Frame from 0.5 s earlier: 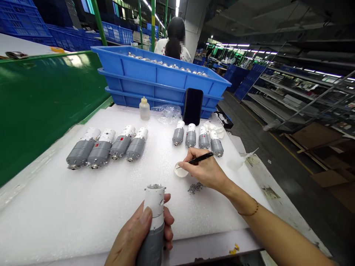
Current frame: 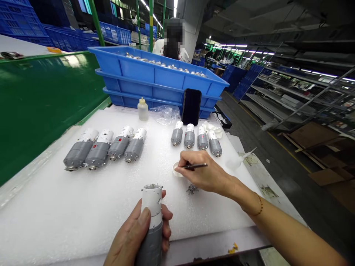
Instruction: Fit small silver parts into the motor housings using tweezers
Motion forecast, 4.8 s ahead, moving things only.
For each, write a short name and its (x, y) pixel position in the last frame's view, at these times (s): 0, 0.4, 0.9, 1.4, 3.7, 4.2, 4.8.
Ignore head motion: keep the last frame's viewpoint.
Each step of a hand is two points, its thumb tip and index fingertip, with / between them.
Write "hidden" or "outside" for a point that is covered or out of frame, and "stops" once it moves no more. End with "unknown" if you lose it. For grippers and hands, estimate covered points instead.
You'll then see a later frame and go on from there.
grey and white motor housing: hidden hidden (151, 212) (157, 218) hidden (157, 217) (158, 217)
black tweezers: (192, 166) (193, 176) (225, 220) (222, 210) (231, 226) (212, 236) (213, 236)
right hand: (178, 168)/(188, 173) (178, 175)/(187, 183) (184, 209)/(190, 220) (184, 210)/(195, 220) (194, 201)/(200, 217) (190, 206)/(192, 226) (188, 206)/(192, 226)

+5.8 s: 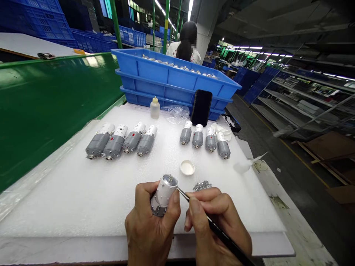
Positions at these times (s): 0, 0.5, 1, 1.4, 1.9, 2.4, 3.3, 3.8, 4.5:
grey and white motor housing: (163, 197) (164, 193) (163, 192) (168, 224) (173, 228) (172, 225) (173, 226) stops
black tweezers: (214, 227) (216, 226) (221, 224) (235, 233) (240, 231) (223, 234) (235, 232) (238, 233) (240, 233)
left hand: (170, 188)/(161, 190) (171, 186)/(162, 191) (171, 185)/(163, 194) (175, 185)/(183, 218) (181, 189)/(190, 224) (180, 189)/(184, 224) (175, 190)/(187, 235) (178, 189)/(188, 233) (180, 190)/(193, 218)
right hand: (193, 199)/(198, 217) (193, 193)/(196, 212) (193, 196)/(197, 210) (198, 211)/(207, 216) (197, 216)/(204, 225) (196, 215)/(196, 229) (198, 213)/(206, 223) (197, 210)/(201, 220) (196, 212)/(199, 223)

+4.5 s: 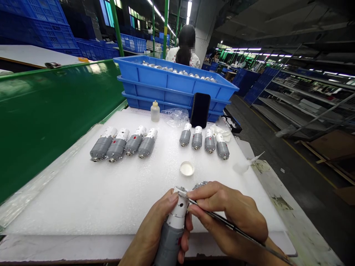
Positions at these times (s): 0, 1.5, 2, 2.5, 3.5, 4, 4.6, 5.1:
grey and white motor housing: (175, 224) (178, 131) stops
black tweezers: (232, 227) hidden hidden (242, 213) (249, 219) stops
small bottle with yellow cap: (155, 112) (155, 112) (156, 109) (168, 149) (176, 164) (179, 163) stops
left hand: (178, 190)/(191, 217) (181, 119)/(176, 115) (162, 109)/(158, 106) (181, 152)/(173, 148) (172, 165)/(178, 160) (174, 163)/(180, 159) (172, 160)/(180, 158) (175, 162)/(180, 159)

